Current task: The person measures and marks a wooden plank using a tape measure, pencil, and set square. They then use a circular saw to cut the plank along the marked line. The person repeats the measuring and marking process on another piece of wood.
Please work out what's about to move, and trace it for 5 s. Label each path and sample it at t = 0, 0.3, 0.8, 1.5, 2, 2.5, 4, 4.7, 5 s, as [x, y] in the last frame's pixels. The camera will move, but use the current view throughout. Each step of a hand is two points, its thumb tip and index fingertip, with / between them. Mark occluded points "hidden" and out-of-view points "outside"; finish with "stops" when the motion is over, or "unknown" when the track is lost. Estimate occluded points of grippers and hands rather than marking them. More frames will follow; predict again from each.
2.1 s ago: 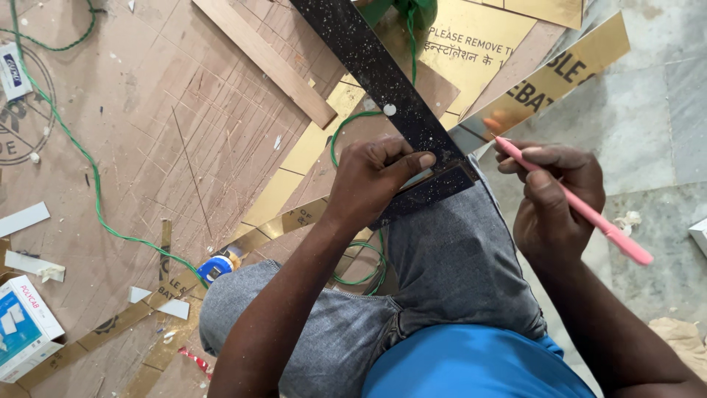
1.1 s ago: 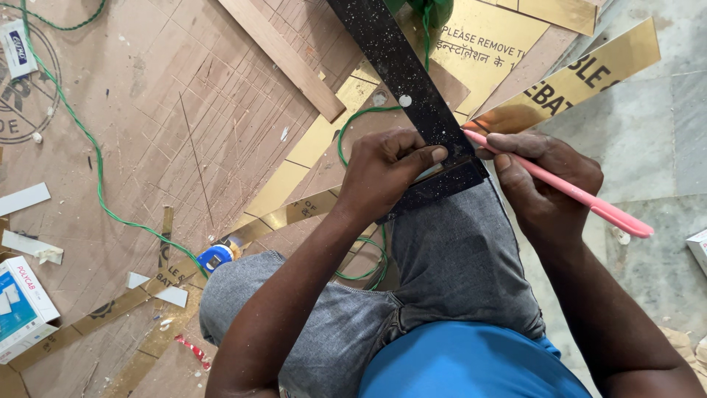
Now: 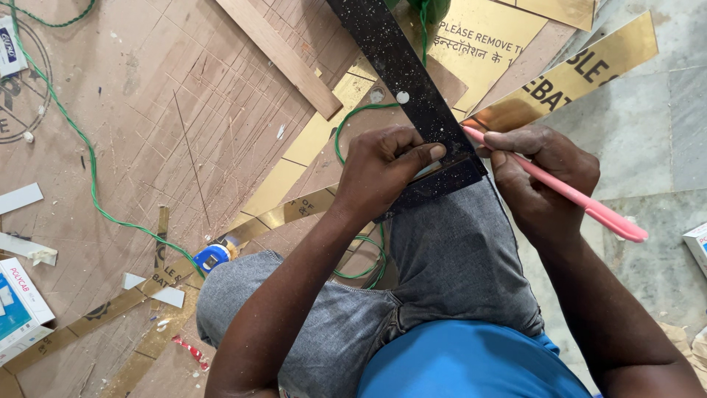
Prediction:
pink pen: [553, 182] [559, 184] [553, 181] [571, 190] [548, 186] [579, 199] [576, 62] [423, 140] [395, 141]
black metal set square: [411, 91] [411, 90] [410, 90] [409, 90] [410, 89] [408, 89] [532, 15] [491, 60] [491, 60]
long gold laminate strip: [287, 212] [288, 212] [286, 213] [288, 213] [288, 213] [287, 212] [234, 221] [192, 279] [173, 285]
left hand: [441, 152]/[422, 164] [440, 151]/[423, 164] [439, 150]/[421, 163] [436, 150]/[417, 164] [437, 150]/[420, 163] [437, 148]/[418, 164] [375, 116]/[368, 100] [365, 151]/[362, 139] [313, 166]/[305, 153]
right hand: [498, 146]/[495, 136] [499, 147]/[496, 144] [501, 153]/[495, 143] [510, 154]/[503, 154] [487, 147]/[487, 138] [515, 168]/[502, 161] [546, 46]/[567, 39] [402, 140]/[389, 125] [376, 137]/[364, 129]

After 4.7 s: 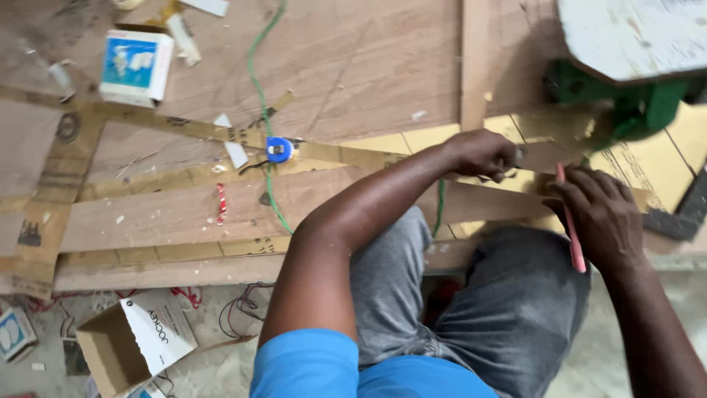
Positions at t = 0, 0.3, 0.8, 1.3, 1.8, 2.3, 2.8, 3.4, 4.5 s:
pink pen: [570, 219] [531, 198] [486, 154] [490, 78] [552, 68] [506, 65] [472, 90] [483, 89] [489, 94]
long gold laminate strip: [309, 153] [303, 143] [298, 144] [291, 99] [302, 102] [307, 99] [306, 93] stops
short wooden plank: [474, 61] [474, 61] [474, 61] [474, 61] [590, 36] [521, 42] [459, 46] [460, 39] [469, 43]
left hand: [502, 181]/[508, 169] [454, 154]/[456, 139] [267, 171]/[265, 150] [349, 122]/[347, 100] [419, 75]/[423, 60] [426, 68]/[431, 55] [473, 74]/[468, 40] stops
right hand: [551, 203]/[556, 184] [529, 181]/[527, 166] [486, 142]/[478, 128] [486, 80]/[510, 57] [557, 87]/[579, 70] [501, 81]/[518, 64] [467, 105]/[481, 81] [460, 101]/[483, 79] [464, 122]/[489, 84]

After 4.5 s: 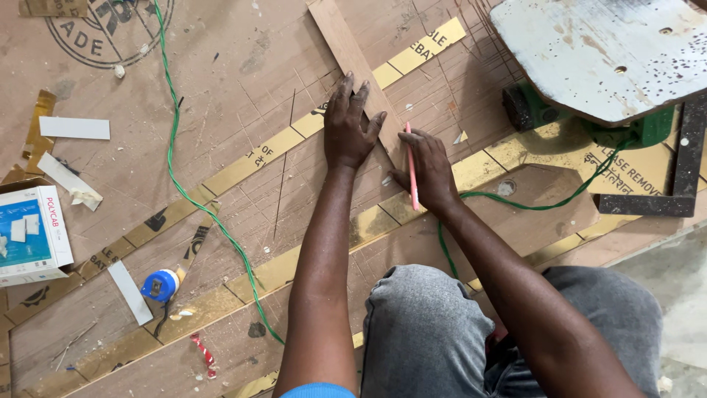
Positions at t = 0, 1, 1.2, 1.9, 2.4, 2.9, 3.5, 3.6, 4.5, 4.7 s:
pink pen: [412, 167] [405, 170] [425, 164] [352, 182] [300, 195] stops
short wooden plank: [362, 80] [378, 71] [375, 77] [368, 96] [367, 93] [359, 124] stops
green circular saw: [599, 69] [599, 69] [599, 69] [599, 69] [593, 65] [579, 53] [504, 69] [481, 75] [426, 90] [417, 87]
left hand: [383, 112]/[365, 84] [382, 114]/[366, 78] [384, 125]/[364, 76] [370, 130]/[357, 80] [358, 118]/[353, 75] [362, 124]/[349, 79] [364, 129]/[346, 78] [357, 132]/[343, 78] [345, 99]/[356, 71] [345, 100]/[360, 67]
right hand: [391, 175]/[402, 134] [402, 166]/[406, 129] [428, 147]/[429, 121] [682, 169]/[679, 168] [622, 105]/[600, 103] [655, 83]/[640, 77] [529, 72]/[530, 54] [506, 86]/[504, 67] [470, 111]/[465, 92] [461, 101]/[456, 85]

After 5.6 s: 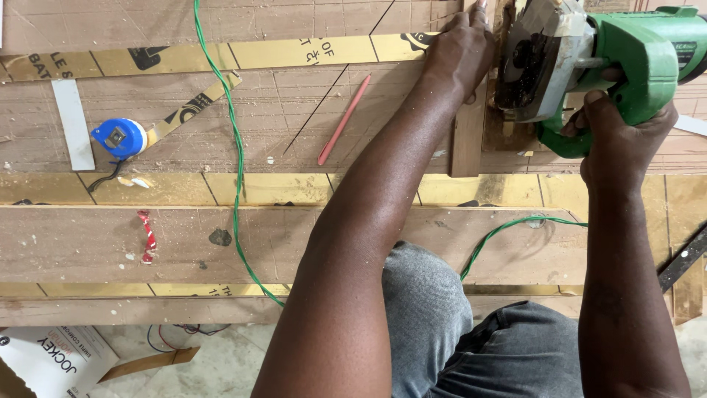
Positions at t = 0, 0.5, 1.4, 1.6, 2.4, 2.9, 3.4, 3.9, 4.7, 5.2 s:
green circular saw: [591, 66] [592, 67] [596, 65] [596, 64] [595, 60] [590, 62] [601, 52] [587, 42] stops
left hand: [461, 75]/[476, 2] [442, 47]/[467, 13] [448, 57]/[467, 1] [451, 58]/outside [442, 55]/[467, 4] [439, 60]/[459, 12] [441, 60]/[462, 1] [463, 86]/[460, 33] [459, 95]/[465, 45] [463, 97]/[468, 41]
right hand: [593, 98]/[601, 83] [594, 105]/[602, 80] [593, 107]/[600, 85] [594, 103]/[597, 87] [593, 99]/[599, 72] [589, 98]/[595, 69] [597, 95]/[605, 67] [598, 81]/[605, 54] [601, 70]/[611, 47] [598, 58]/[606, 56]

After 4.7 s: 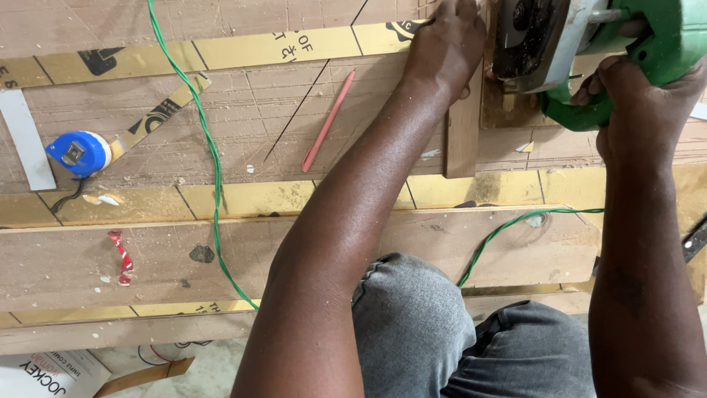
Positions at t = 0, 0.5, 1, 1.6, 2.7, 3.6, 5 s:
green circular saw: [597, 42] [592, 42] [603, 54] [602, 62] [598, 68] [603, 60] [677, 85]
left hand: [450, 86]/[458, 29] [454, 89]/[461, 25] [437, 50]/outside [433, 38]/[463, 4] [432, 18]/outside [448, 58]/outside [414, 46]/outside
right hand: [608, 69]/[621, 44] [605, 57]/[615, 55] [604, 91]/[610, 72] [596, 99]/[603, 85] [595, 109]/[596, 99] [598, 89]/[601, 79] outside

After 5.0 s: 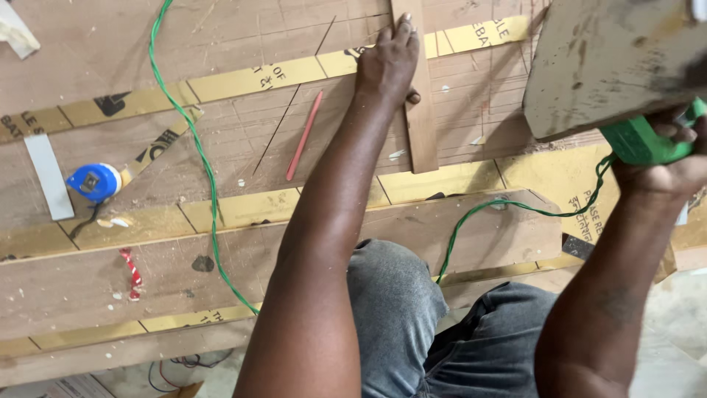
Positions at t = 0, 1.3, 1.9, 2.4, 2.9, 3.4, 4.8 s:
short gold laminate piece: [486, 34] [486, 34] [495, 34] [157, 168] [295, 197] [478, 236] [371, 237]
green circular saw: [624, 72] [648, 111] [620, 113] [569, 35] stops
blue tape measure: [94, 181] [94, 181] [94, 181] [94, 181] [3, 117] [538, 271] [473, 294]
left hand: [391, 66]/[409, 21] [432, 59]/[426, 19] [459, 39]/[461, 30] [89, 111]/[83, 98] [52, 103]/outside [492, 279]/[510, 218] [386, 162]/[367, 129]
right hand: [699, 110]/[686, 105] [629, 156]/[616, 152] [612, 163]/[604, 160] unknown

